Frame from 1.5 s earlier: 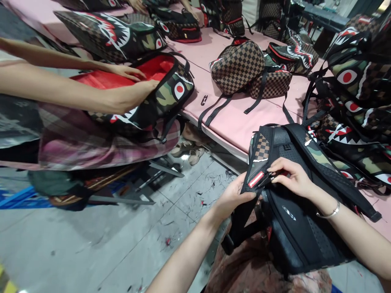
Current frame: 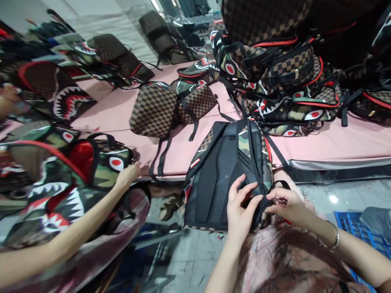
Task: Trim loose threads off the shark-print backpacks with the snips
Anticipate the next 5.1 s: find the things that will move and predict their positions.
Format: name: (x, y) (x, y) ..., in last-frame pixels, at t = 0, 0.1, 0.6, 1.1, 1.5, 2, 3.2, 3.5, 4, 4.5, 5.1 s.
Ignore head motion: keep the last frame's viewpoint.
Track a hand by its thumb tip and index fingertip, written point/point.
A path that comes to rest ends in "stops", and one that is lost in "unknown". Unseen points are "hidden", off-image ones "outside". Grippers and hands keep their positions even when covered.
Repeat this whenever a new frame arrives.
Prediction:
black thread snips with red ribbon: (278, 201) (278, 202) (270, 189) (272, 188) (272, 189) (274, 183) (268, 184) (264, 183) (261, 187) (271, 183) (271, 176)
left hand: (260, 197)/(257, 187) (260, 194)/(260, 190) (253, 195)/(255, 197) (234, 198)/(248, 191) (240, 198)/(251, 190) (237, 194)/(246, 192) (237, 185)/(237, 187) (238, 185)/(238, 188) (239, 185)/(238, 189) (239, 184)/(240, 187) (242, 183)/(242, 190)
right hand: (265, 209)/(267, 203) (265, 210)/(267, 204) (273, 190)/(271, 187) (274, 190)/(271, 186) (271, 191)/(272, 189) (273, 193)/(268, 186) (271, 186)/(265, 180) (264, 184)/(258, 181) (262, 187)/(256, 184) (267, 187)/(263, 179) (258, 180)/(262, 185)

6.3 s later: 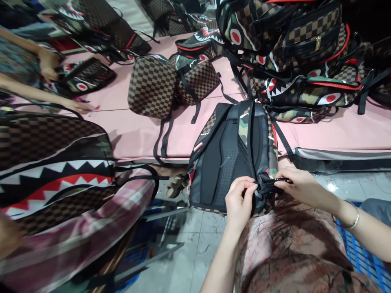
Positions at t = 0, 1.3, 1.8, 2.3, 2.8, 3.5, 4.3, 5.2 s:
black thread snips with red ribbon: (278, 180) (277, 171) (268, 174) (265, 175) (263, 177) (265, 175) (269, 179) (275, 178)
left hand: (255, 185)/(257, 190) (255, 174)/(253, 185) (240, 167)/(238, 176) (243, 166)/(238, 163) (254, 182)/(256, 173) (252, 178)/(249, 174) (256, 175)/(253, 170) (254, 176)/(254, 169)
right hand: (277, 183)/(277, 183) (276, 171)/(274, 174) (259, 176)/(259, 178) (257, 180)/(257, 181) (257, 181)/(256, 180) (256, 183)/(258, 181) (276, 181)/(272, 175) (280, 181)/(275, 176)

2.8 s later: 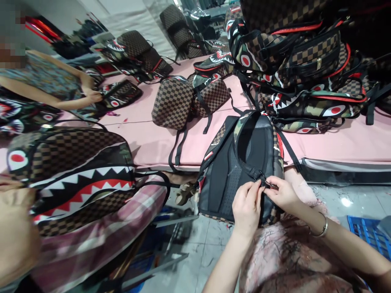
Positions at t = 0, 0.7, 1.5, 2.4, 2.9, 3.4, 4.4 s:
black thread snips with red ribbon: (270, 186) (271, 184) (276, 188) (281, 187) (303, 205) (288, 201) (276, 201)
left hand: (261, 190)/(262, 181) (259, 186)/(257, 182) (263, 183)/(260, 178) (261, 184)/(261, 178) (267, 204)/(270, 192) (283, 225)/(291, 220) (270, 204)/(274, 211)
right hand: (264, 189)/(263, 188) (263, 191)/(265, 190) (283, 191)/(278, 184) (286, 191)/(281, 185) (286, 201)/(287, 207) (276, 205)/(280, 209) (280, 204)/(273, 196)

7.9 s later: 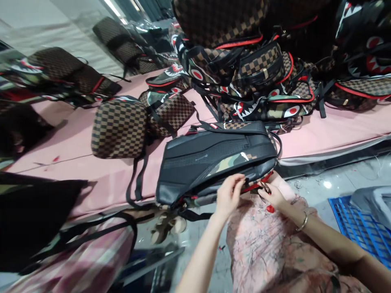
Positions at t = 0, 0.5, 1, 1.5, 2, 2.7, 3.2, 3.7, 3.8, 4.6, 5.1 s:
checkered camo shark-print backpack with black back panel: (217, 165) (220, 164) (224, 162) (224, 161) (225, 161) (222, 163) (222, 163) (225, 162) (223, 163) (203, 136) (144, 148)
black thread snips with red ribbon: (266, 190) (286, 186) (279, 186) (275, 187) (275, 187) (273, 190) (270, 190) (281, 189) (284, 190) (303, 168) (134, 128)
left hand: (241, 181)/(243, 176) (265, 180)/(267, 177) (259, 178)/(261, 179) (259, 178)/(259, 180) (258, 178)/(258, 180) (258, 182)/(259, 185) (258, 185)/(260, 189) (259, 197)/(256, 182) (251, 194)/(245, 175) (171, 197)/(153, 187) (119, 163)/(29, 153)
right hand: (258, 190)/(255, 185) (281, 188)/(277, 186) (279, 183)/(277, 193) (273, 182)/(272, 192) (272, 182)/(272, 192) (272, 185)/(273, 195) (269, 185)/(271, 195) (281, 187)/(281, 197) (285, 188)/(284, 197) (301, 166)/(292, 171) (133, 151)/(133, 108)

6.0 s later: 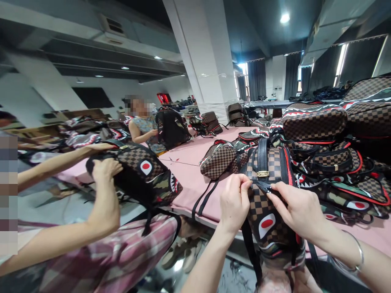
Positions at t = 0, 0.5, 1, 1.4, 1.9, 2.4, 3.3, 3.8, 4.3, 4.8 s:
checkered camo shark-print backpack with black back panel: (273, 199) (272, 201) (275, 199) (276, 193) (275, 193) (279, 194) (279, 194) (280, 195) (276, 194) (332, 216)
black thread snips with red ribbon: (266, 189) (278, 216) (270, 223) (339, 175) (300, 171) (277, 177) (273, 175) (271, 175) (297, 190) outside
left hand: (246, 181)/(249, 187) (229, 169)/(237, 164) (228, 194)/(235, 197) (268, 205)/(268, 194) (263, 177)/(259, 173) (253, 166)/(253, 170) (261, 175)/(258, 171) (259, 172)/(259, 178) (229, 178)/(239, 172) (333, 284)/(340, 258)
right hand: (271, 195)/(272, 192) (279, 222)/(273, 206) (258, 231)/(265, 196) (325, 172)/(323, 170) (296, 174)/(297, 164) (280, 182)/(281, 179) (276, 180)/(279, 180) (275, 180)/(279, 180) (294, 196)/(297, 185) (387, 168)/(381, 175)

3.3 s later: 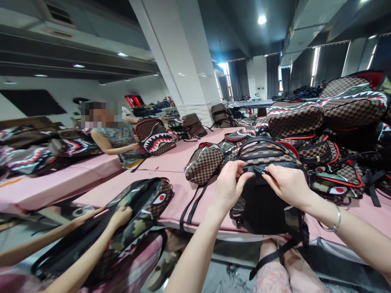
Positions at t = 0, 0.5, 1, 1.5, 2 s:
checkered camo shark-print backpack with black back panel: (269, 189) (270, 189) (266, 190) (318, 202) (334, 202)
black thread snips with red ribbon: (261, 171) (260, 171) (285, 182) (365, 162) (377, 206)
left hand: (250, 172)/(247, 169) (249, 170)/(248, 176) (218, 179)/(228, 173) (323, 262)/(327, 238) (325, 240)/(340, 234)
right hand: (265, 175)/(268, 175) (264, 176)/(268, 176) (283, 188)/(285, 178) (357, 154)/(353, 160) (390, 213)/(370, 195)

